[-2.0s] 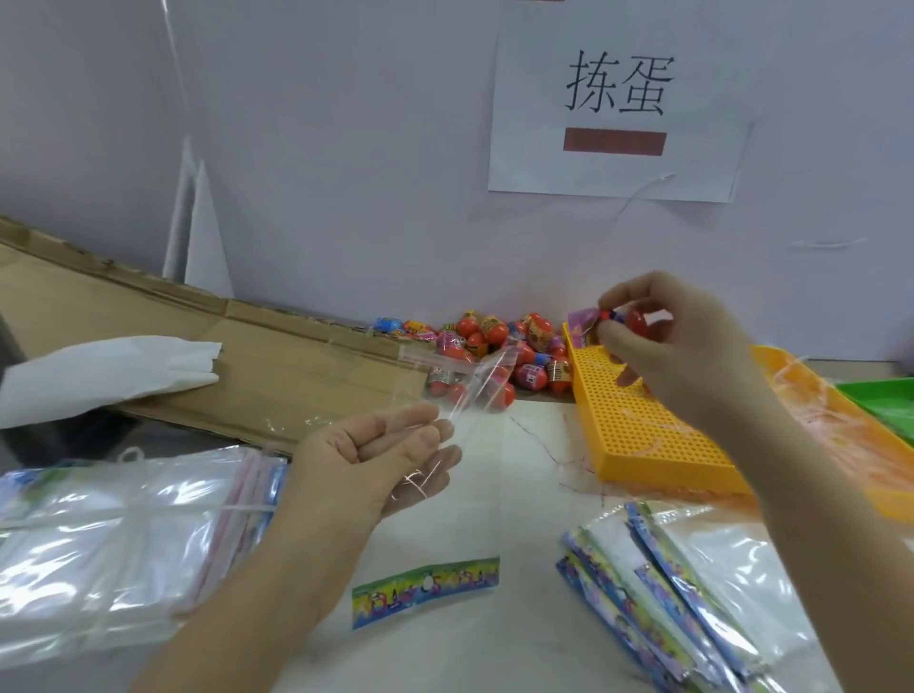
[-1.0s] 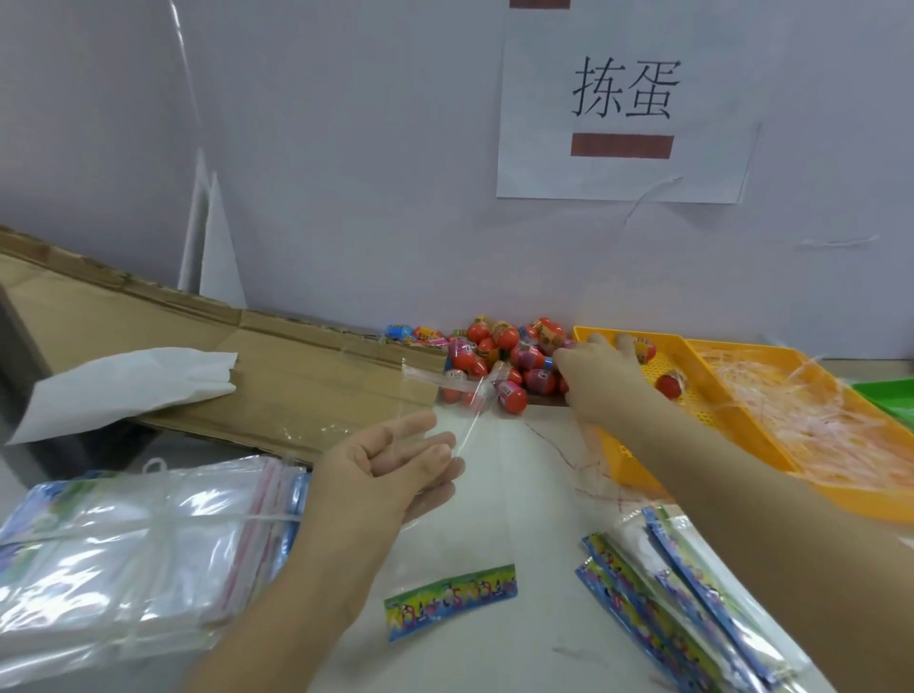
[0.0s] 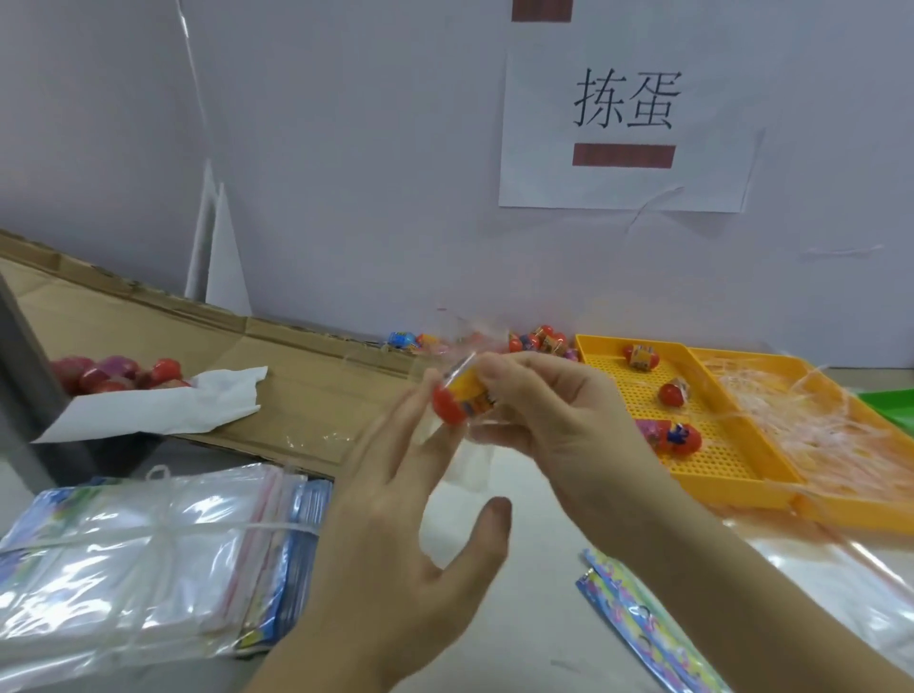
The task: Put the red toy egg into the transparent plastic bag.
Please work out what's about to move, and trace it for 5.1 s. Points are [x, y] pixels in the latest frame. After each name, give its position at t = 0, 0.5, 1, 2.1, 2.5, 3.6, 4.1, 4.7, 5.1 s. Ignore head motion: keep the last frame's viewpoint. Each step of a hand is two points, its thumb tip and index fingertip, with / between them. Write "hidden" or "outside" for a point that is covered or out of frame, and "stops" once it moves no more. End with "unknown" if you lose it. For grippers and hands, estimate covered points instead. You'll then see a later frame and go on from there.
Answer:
transparent plastic bag with colorful header: [464, 421] [466, 473] [469, 480] [459, 525] [451, 517] [458, 437] [410, 431] [456, 431] [454, 447]
red toy egg with yellow wrapper: [463, 394] [537, 334] [488, 372] [459, 398] [465, 419] [427, 432] [417, 463] [446, 461] [453, 481]
red toy egg with purple wrapper: hidden hidden hidden hidden hidden hidden [528, 372] [459, 346] [430, 404]
left hand: [497, 490]/[472, 384] [438, 439]/[450, 421] [473, 460]/[463, 410] [475, 470]/[424, 364] [476, 464]/[413, 353] [459, 446]/[458, 425] [418, 440]/[423, 421] [478, 447]/[450, 382] [460, 448]/[452, 406]
right hand: [477, 362]/[450, 383] [550, 310]/[525, 330] [481, 367]/[478, 351] [489, 388]/[471, 364] [465, 409]/[463, 372] [443, 423]/[424, 421] [502, 376]/[512, 347] [445, 337]/[460, 321] [425, 371]/[433, 378]

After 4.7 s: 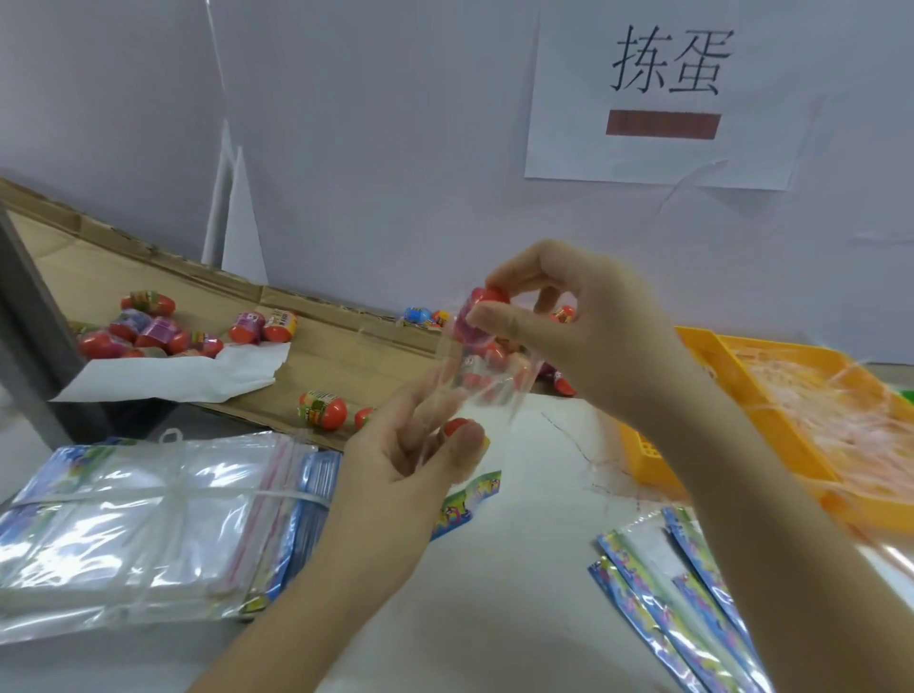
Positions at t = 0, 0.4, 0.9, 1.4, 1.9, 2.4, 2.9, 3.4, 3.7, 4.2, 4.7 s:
transparent plastic bag with colorful header: [471, 407] [469, 424] [436, 414] [417, 408] [448, 416] [456, 432] [452, 449] [425, 434] [432, 433] [450, 445] [458, 461]
red toy egg with yellow wrapper: [460, 437] [466, 459] [454, 441] [451, 441] [464, 455] [461, 465] [466, 470] [456, 440] [461, 457] [463, 471] [475, 490]
red toy egg with purple wrapper: [478, 317] [446, 378] [406, 431] [410, 444] [417, 460] [424, 477] [432, 495] [412, 469] [419, 478] [431, 486] [440, 504]
red toy egg with pink wrapper: hidden hidden hidden [555, 383] [465, 304] [443, 367] [418, 416] [398, 409] [406, 402] [425, 409] [426, 434]
red toy egg with gray-green wrapper: hidden hidden hidden hidden hidden hidden hidden [497, 391] [497, 294] [474, 358] [479, 414]
left hand: [494, 425]/[467, 356] [474, 425]/[468, 381] [434, 404]/[446, 382] [417, 397]/[428, 370] [453, 406]/[442, 351] [461, 405]/[463, 384] [454, 401]/[455, 366] [392, 382]/[419, 370] [430, 396]/[445, 381] [455, 403]/[475, 380] [455, 415]/[480, 392]
right hand: [464, 307]/[480, 291] [442, 343]/[449, 351] [484, 265]/[455, 262] [557, 385]/[551, 359] [467, 296]/[473, 276] [446, 361]/[449, 340] [426, 368]/[433, 400] [493, 401]/[486, 363] [485, 292]/[507, 260] [463, 362]/[438, 354] [447, 378]/[448, 410]

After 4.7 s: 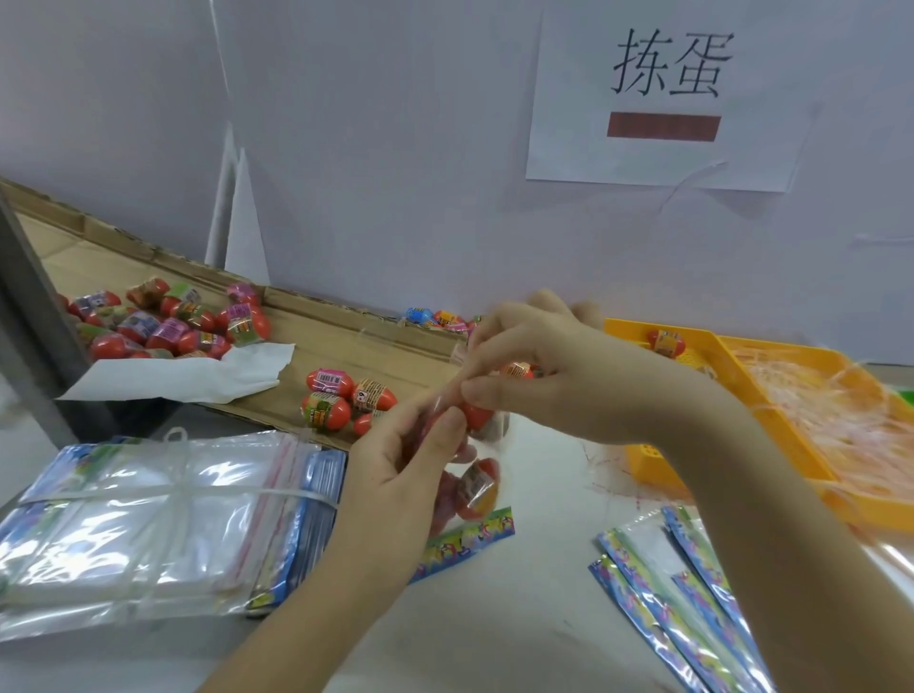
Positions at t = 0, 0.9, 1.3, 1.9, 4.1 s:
transparent plastic bag with colorful header: [460, 460] [427, 420] [434, 434] [452, 445] [429, 432]
red toy egg with yellow wrapper: [477, 489] [450, 444] [465, 462] [462, 498] [456, 472]
red toy egg with purple wrapper: [443, 502] [404, 465] [416, 471] [431, 495] [402, 477]
red toy egg with pink wrapper: [428, 433] [403, 402] [421, 415] [442, 435] [404, 415]
red toy egg with gray-green wrapper: [481, 413] [431, 354] [461, 416] [474, 444] [455, 414]
left hand: [457, 414]/[482, 392] [390, 370]/[412, 332] [399, 379]/[425, 342] [421, 380]/[457, 335] [364, 362]/[389, 326]
right hand: [449, 378]/[450, 409] [462, 307]/[468, 243] [415, 386]/[439, 398] [419, 326]/[415, 322] [515, 316]/[506, 290]

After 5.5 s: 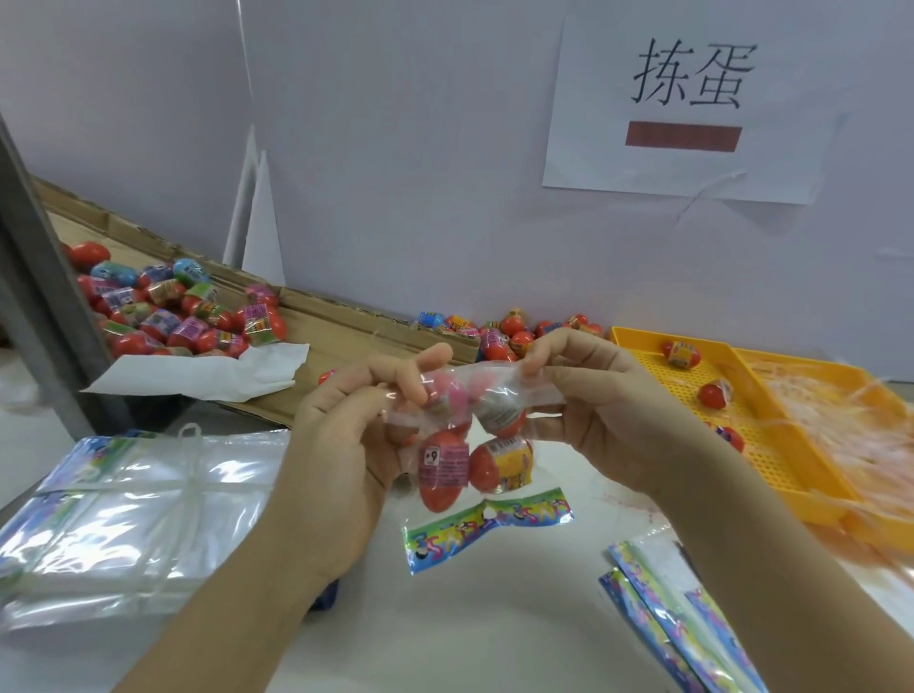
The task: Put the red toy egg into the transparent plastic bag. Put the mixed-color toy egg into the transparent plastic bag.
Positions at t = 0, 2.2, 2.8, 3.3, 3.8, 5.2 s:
transparent plastic bag with colorful header: hidden [822, 599] [508, 481] [486, 450] [457, 438] [495, 452]
red toy egg with brown wrapper: hidden hidden hidden hidden [621, 323] [637, 266]
left hand: [407, 401]/[419, 414] [432, 407]/[461, 381] [465, 390]/[549, 446] [468, 419]/[486, 396] [454, 415]/[453, 388] [487, 428]/[488, 409]
right hand: [527, 380]/[536, 375] [746, 618]/[755, 521] [545, 560]/[505, 471] [545, 377]/[533, 348] [591, 341]/[624, 290] [618, 278]/[649, 230]

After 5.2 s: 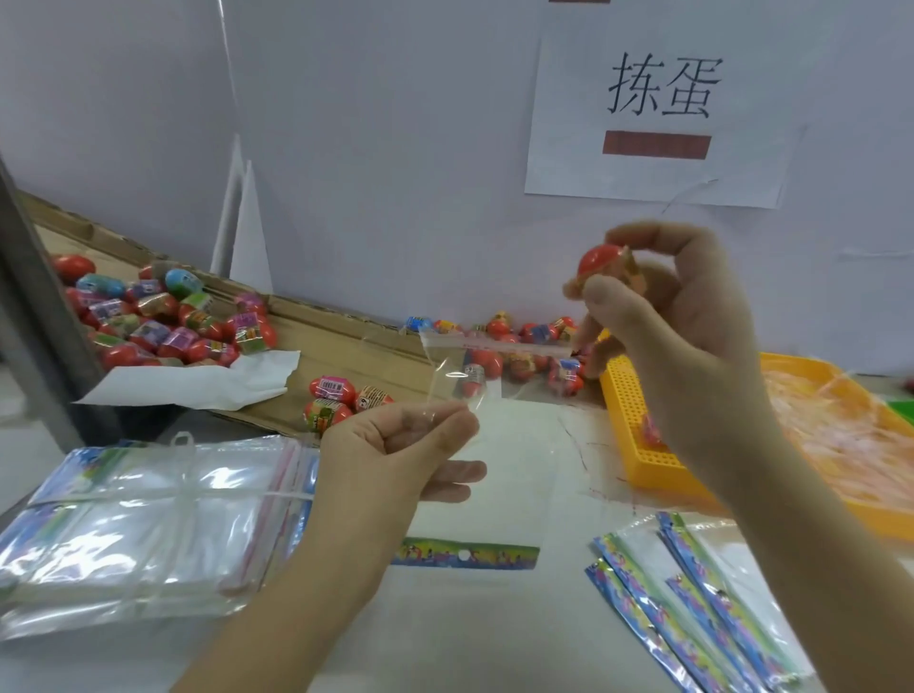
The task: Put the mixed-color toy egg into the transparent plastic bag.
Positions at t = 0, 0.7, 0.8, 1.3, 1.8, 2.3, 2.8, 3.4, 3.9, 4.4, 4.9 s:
transparent plastic bag with colorful header: [483, 450] [457, 421] [460, 416] [440, 402] [454, 408] [383, 375] [434, 381] [474, 399] [478, 413] [478, 449] [477, 465]
red toy egg with brown wrapper: [610, 272] [491, 377] [485, 389] [446, 415] [424, 415] [374, 414] [401, 425] [415, 434] [424, 448] [459, 504] [459, 513]
red toy egg with gray and green label: hidden hidden hidden hidden hidden [478, 378] [540, 258] [506, 328] [493, 369] [495, 362] [494, 392]
left hand: [475, 427]/[475, 409] [487, 428]/[469, 364] [501, 431]/[470, 358] [437, 390]/[434, 356] [476, 431]/[475, 408] [413, 395]/[416, 365] [465, 418]/[418, 338] [475, 434]/[477, 361] [481, 451]/[461, 348] [451, 408]/[484, 366] [458, 399]/[474, 414]
right hand: [592, 282]/[619, 237] [477, 384]/[454, 356] [482, 386]/[452, 354] [471, 393]/[494, 271] [467, 401]/[457, 397] [450, 395]/[464, 363] [552, 274]/[563, 215] [506, 320]/[488, 316] [486, 352]/[472, 353] [511, 334]/[484, 334] [489, 374]/[479, 348]

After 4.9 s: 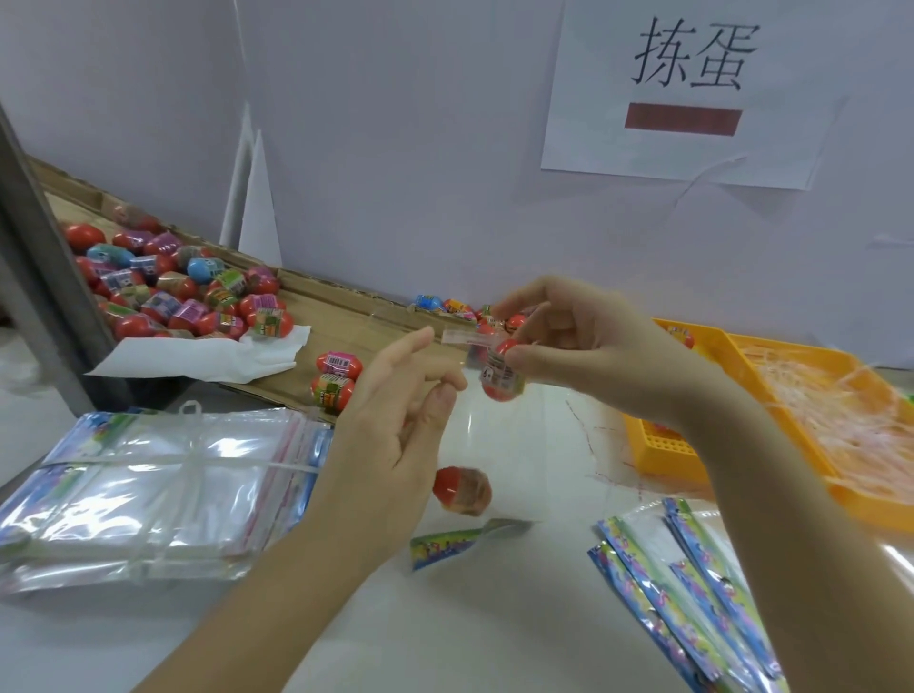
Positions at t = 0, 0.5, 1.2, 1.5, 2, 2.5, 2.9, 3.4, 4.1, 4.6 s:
transparent plastic bag with colorful header: [483, 443] [447, 416] [410, 335] [419, 338] [461, 355] [459, 361] [421, 351] [416, 352] [447, 357] [439, 354]
red toy egg with brown wrapper: [463, 490] [431, 461] [375, 374] [381, 374] [413, 393] [417, 397] [400, 407] [399, 403] [395, 396] [388, 390]
red toy egg with gray and green label: [503, 370] [463, 422] [443, 357] [447, 374] [477, 399] [481, 401] [454, 380] [449, 386] [471, 408] [464, 403]
red toy egg with pink wrapper: hidden hidden hidden [500, 351] [512, 246] [455, 290] [414, 345] [397, 351] [426, 366] [422, 371]
red toy egg with magenta wrapper: hidden hidden hidden hidden hidden hidden hidden [568, 351] [454, 274] [411, 327]
left hand: [466, 376]/[482, 392] [413, 344]/[437, 341] [440, 385]/[430, 356] [438, 385]/[425, 338] [478, 418]/[444, 329] [470, 428]/[467, 366] [450, 370]/[451, 346] [429, 377]/[433, 353] [463, 400]/[459, 356] [463, 398]/[444, 350]
right hand: [498, 352]/[489, 325] [440, 418]/[449, 316] [506, 324]/[506, 295] [478, 356]/[484, 341] [490, 259]/[490, 206] [460, 277]/[451, 263] [551, 207]/[538, 180] [569, 357]/[563, 337] [433, 284]/[436, 246] [580, 189]/[558, 152]

